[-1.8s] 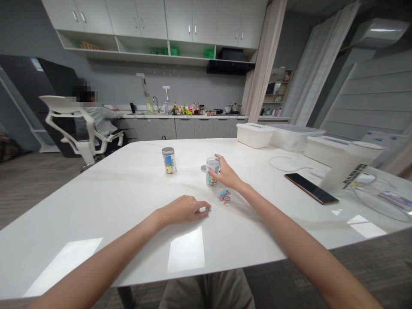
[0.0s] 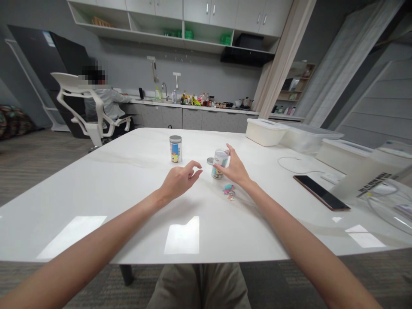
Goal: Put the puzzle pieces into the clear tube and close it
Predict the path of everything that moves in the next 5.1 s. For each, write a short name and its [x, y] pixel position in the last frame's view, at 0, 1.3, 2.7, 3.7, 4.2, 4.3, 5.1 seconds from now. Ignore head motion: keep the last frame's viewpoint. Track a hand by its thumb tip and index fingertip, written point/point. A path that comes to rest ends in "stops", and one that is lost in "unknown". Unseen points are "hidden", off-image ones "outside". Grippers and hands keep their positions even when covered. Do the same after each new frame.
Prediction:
small pink piece: hidden hidden [217, 183] [215, 181] [215, 181] [208, 187] [203, 199]
left hand: [200, 171]/[199, 170] [218, 186]/[216, 186] [220, 177]/[214, 181] [216, 177]/[212, 179] [221, 173]/[214, 179] [216, 164]/[211, 172] [221, 176]/[220, 162]
right hand: [215, 164]/[226, 144] [222, 183]/[220, 185] [223, 185]/[219, 185] [223, 185]/[216, 184] [219, 181]/[218, 181] [223, 177]/[222, 179] [209, 202]/[207, 203]

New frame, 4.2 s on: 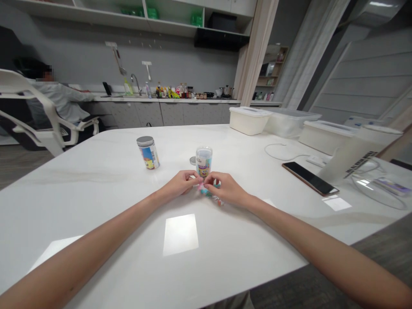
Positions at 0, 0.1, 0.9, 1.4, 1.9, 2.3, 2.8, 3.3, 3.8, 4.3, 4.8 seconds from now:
clear tube with cartoon label: [203, 162] [203, 162] [205, 163] [203, 168] [200, 167] [199, 168] [206, 173] [199, 167] [199, 167] [207, 174] [200, 167]
small pink piece: [201, 186] [193, 195] [188, 213] [205, 155] hidden hidden hidden hidden hidden hidden hidden
small pink piece: hidden hidden hidden [216, 192] [216, 192] [216, 190] [215, 161] hidden hidden hidden hidden
small pink piece: hidden hidden hidden hidden hidden hidden [216, 190] [216, 190] [217, 187] [216, 163] hidden
left hand: [206, 177]/[199, 183] [199, 166]/[195, 176] [208, 178]/[204, 161] [204, 182]/[205, 164] [205, 181]/[202, 169] [206, 183]/[201, 171] [204, 186]/[208, 169] [204, 182]/[201, 169] [205, 181]/[200, 170] [205, 187]/[208, 170] [205, 181]/[201, 170]
right hand: [205, 185]/[204, 186] [209, 180]/[208, 182] [195, 214]/[193, 216] [211, 155]/[206, 158] [218, 193]/[214, 186] [218, 189]/[215, 192] [219, 162]/[215, 153] [222, 173]/[216, 170] [218, 187]/[218, 187] [218, 163]/[214, 161] [218, 183]/[216, 178]

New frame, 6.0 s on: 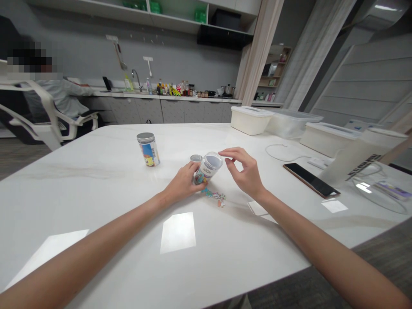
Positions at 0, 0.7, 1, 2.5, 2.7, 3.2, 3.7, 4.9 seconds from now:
small light blue piece: [207, 191] [207, 191] [207, 191] [212, 181] [209, 182] [209, 184] [211, 183] [216, 159]
left hand: [206, 183]/[206, 170] [189, 171]/[188, 175] [198, 195]/[203, 188] [205, 186]/[192, 189] [205, 185]/[192, 189] [205, 186]/[192, 189] [205, 187]/[192, 189] [204, 184]/[207, 168]
right hand: [228, 159]/[219, 156] [213, 197]/[213, 195] [216, 196]/[216, 195] [210, 179]/[208, 179] [210, 179]/[209, 178] [210, 183]/[209, 177] [210, 182]/[212, 177] [221, 159]/[224, 157]

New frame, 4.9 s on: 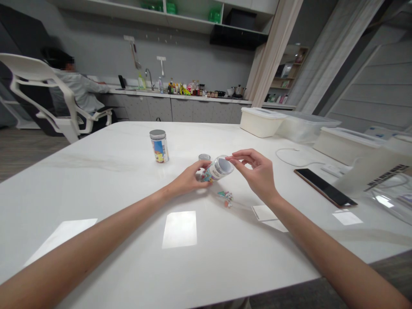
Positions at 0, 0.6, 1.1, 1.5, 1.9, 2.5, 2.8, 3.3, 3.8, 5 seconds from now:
clear tube with cartoon label: [217, 170] [209, 165] [209, 165] [218, 171] [216, 169] [210, 166] [211, 165] [213, 167] [219, 170] [218, 172]
small teal piece: [221, 194] [221, 195] [221, 194] [229, 163] hidden hidden hidden hidden hidden hidden
small white piece: [229, 195] [229, 195] [229, 195] [229, 195] [229, 195] [228, 194] [226, 190] [231, 174] hidden hidden
small white piece: hidden hidden hidden hidden hidden hidden hidden [226, 185] [226, 185] [230, 162]
right hand: [231, 159]/[234, 158] [225, 196]/[222, 195] [225, 197]/[220, 197] [231, 161]/[229, 158] [233, 159]/[231, 158] [227, 197]/[228, 196] [227, 193]/[224, 190] [230, 172]/[231, 168] [237, 156]/[239, 153] [230, 163]/[230, 164]

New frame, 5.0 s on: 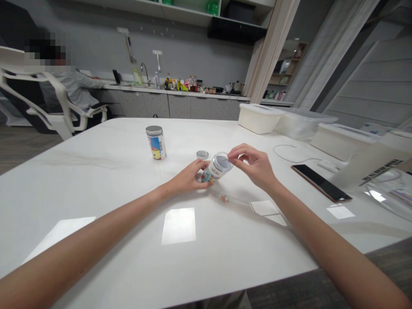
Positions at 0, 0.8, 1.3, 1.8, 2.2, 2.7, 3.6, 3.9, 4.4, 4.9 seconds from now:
clear tube with cartoon label: [216, 168] [212, 165] [213, 166] [212, 163] [202, 155] [198, 151] [206, 162] stops
round silver lid: [202, 154] [202, 154] [202, 154] [202, 154] hidden hidden [219, 141] [224, 134] [226, 134] [210, 139]
small orange piece: [223, 198] [224, 198] [227, 155] hidden hidden hidden hidden hidden hidden hidden
left hand: [211, 184]/[214, 169] [212, 183]/[211, 172] [212, 183]/[211, 171] [209, 178]/[208, 166] [207, 169]/[202, 160] [202, 165]/[197, 157] [207, 176]/[203, 165] stops
right hand: [228, 160]/[229, 160] [225, 202]/[225, 199] [231, 158]/[225, 157] [236, 150]/[234, 146] [229, 160]/[229, 153] [212, 170]/[211, 157] [219, 141]/[213, 140] [229, 133]/[218, 128] [232, 129]/[214, 125] [207, 144]/[212, 139]

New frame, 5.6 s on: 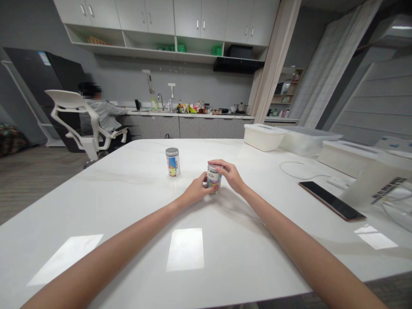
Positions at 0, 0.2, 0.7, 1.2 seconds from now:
left hand: [218, 187]/[215, 178] [217, 187]/[215, 177] [216, 184]/[207, 178] [215, 185]/[209, 175]
right hand: [215, 168]/[208, 164] [214, 168]/[208, 165] [216, 165]/[213, 154] [211, 167]/[211, 165]

